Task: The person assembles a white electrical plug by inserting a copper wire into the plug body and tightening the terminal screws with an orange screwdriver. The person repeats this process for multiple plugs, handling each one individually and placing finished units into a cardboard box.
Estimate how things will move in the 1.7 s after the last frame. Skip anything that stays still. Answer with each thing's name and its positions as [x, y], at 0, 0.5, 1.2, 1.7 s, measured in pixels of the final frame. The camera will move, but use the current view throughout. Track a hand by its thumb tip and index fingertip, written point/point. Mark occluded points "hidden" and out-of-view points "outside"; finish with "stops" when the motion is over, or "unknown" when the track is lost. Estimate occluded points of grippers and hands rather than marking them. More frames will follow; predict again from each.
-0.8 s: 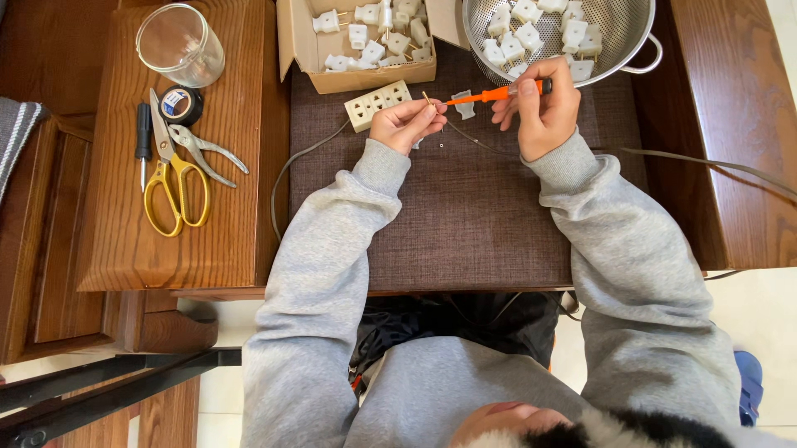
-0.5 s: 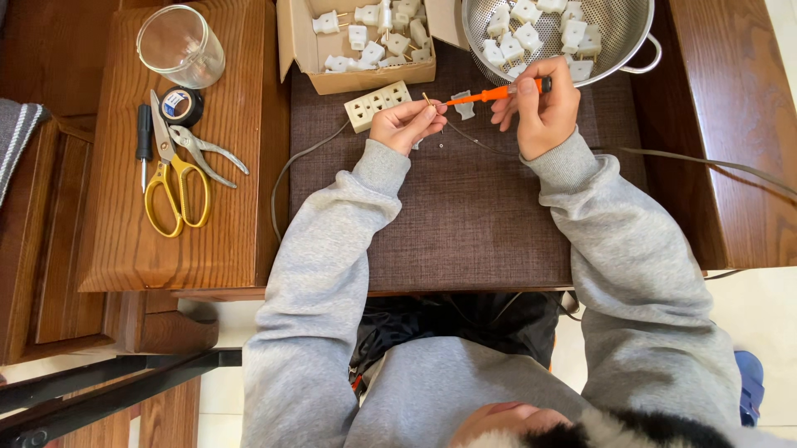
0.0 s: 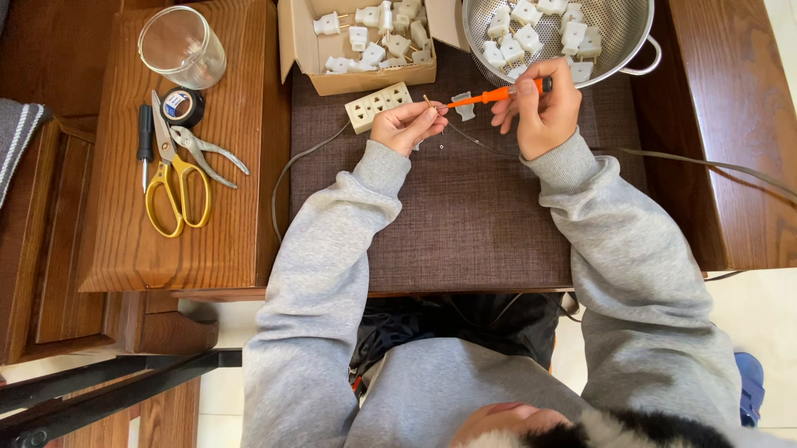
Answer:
right hand: [526, 76]/[526, 84] [518, 76]/[526, 84] [507, 86]/[519, 85] [503, 82]/[513, 84]

